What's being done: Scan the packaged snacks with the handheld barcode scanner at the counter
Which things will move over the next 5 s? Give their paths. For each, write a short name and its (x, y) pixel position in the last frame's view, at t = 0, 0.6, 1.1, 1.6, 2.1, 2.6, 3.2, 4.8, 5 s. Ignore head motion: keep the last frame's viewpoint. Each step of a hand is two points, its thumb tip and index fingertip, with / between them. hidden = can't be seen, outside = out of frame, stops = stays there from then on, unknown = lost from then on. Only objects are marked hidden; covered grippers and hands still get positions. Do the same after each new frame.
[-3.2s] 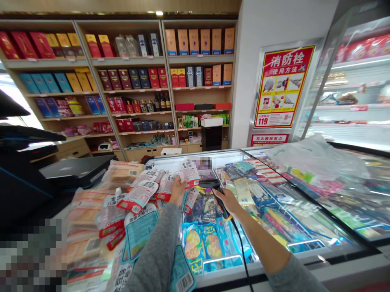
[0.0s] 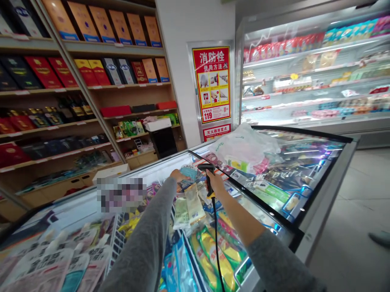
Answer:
black handheld barcode scanner: (208, 172) (160, 192) (103, 253) (99, 266) (103, 262) (17, 281) outside outside outside
teal snack packet: (188, 174) (123, 199) (55, 248) (57, 250) (61, 247) outside outside outside outside
left hand: (190, 172)/(183, 172) (125, 201)/(120, 197) (60, 255)/(62, 244) (59, 255)/(61, 246) (60, 255)/(63, 247) outside outside outside outside
right hand: (204, 169)/(204, 177) (154, 192)/(161, 202) (91, 266)/(112, 270) (86, 283)/(113, 276) (90, 278)/(114, 273) outside/(32, 291) outside outside outside

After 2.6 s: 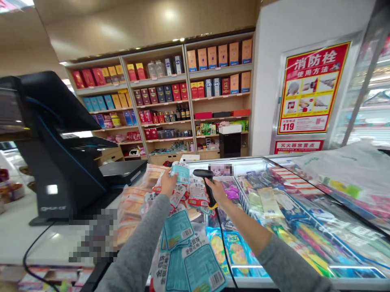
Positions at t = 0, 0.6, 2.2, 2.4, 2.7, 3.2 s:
black handheld barcode scanner: (206, 178) (192, 177) (240, 211) (249, 202) (264, 189) (261, 194)
teal snack packet: (180, 173) (175, 182) (172, 180) stops
teal snack packet: (204, 268) (204, 268) (213, 252) (218, 223) (229, 185) (230, 182)
left hand: (178, 173)/(174, 169) (172, 184)/(174, 182) (209, 249)/(205, 249) (213, 211)/(210, 210) (226, 188)/(222, 185) (230, 184)/(224, 181)
right hand: (203, 177)/(206, 185) (190, 177)/(192, 185) (236, 209)/(241, 223) (246, 199)/(248, 213) (261, 187)/(263, 199) (259, 195)/(261, 203)

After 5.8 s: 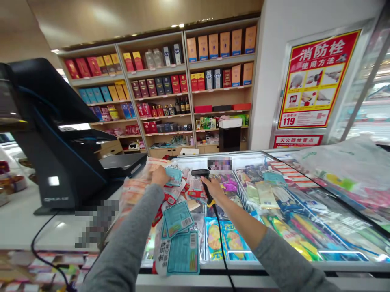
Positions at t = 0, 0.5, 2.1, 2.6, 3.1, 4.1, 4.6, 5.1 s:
black handheld barcode scanner: (203, 177) (216, 173) (254, 184) (293, 172) (298, 170) (218, 181) (235, 174) (244, 184)
teal snack packet: (172, 174) (188, 164) (225, 173) (264, 170) (274, 175) stops
red and white snack packet: (196, 188) (196, 188) (196, 188) (196, 188) (196, 188) (202, 189) (212, 172) hidden
left hand: (173, 174)/(165, 170) (186, 167)/(186, 164) (225, 175)/(223, 173) (263, 171)/(261, 168) (256, 171)/(256, 167) (202, 188)/(194, 183) (209, 174)/(205, 172) unknown
right hand: (199, 176)/(204, 185) (213, 172)/(216, 182) (251, 184)/(253, 191) (290, 170)/(291, 178) (293, 168)/(295, 177) (215, 179)/(218, 188) (233, 173)/(234, 180) (243, 183)/(244, 191)

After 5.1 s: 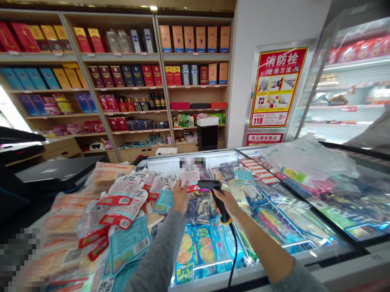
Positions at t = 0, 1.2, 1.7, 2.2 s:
black handheld barcode scanner: (214, 189) (212, 194) (241, 180) (278, 177)
red and white snack packet: hidden (187, 178) (209, 172) hidden
right hand: (212, 189)/(214, 197) (211, 194)/(212, 202) (238, 180)/(239, 188) (277, 174)/(274, 182)

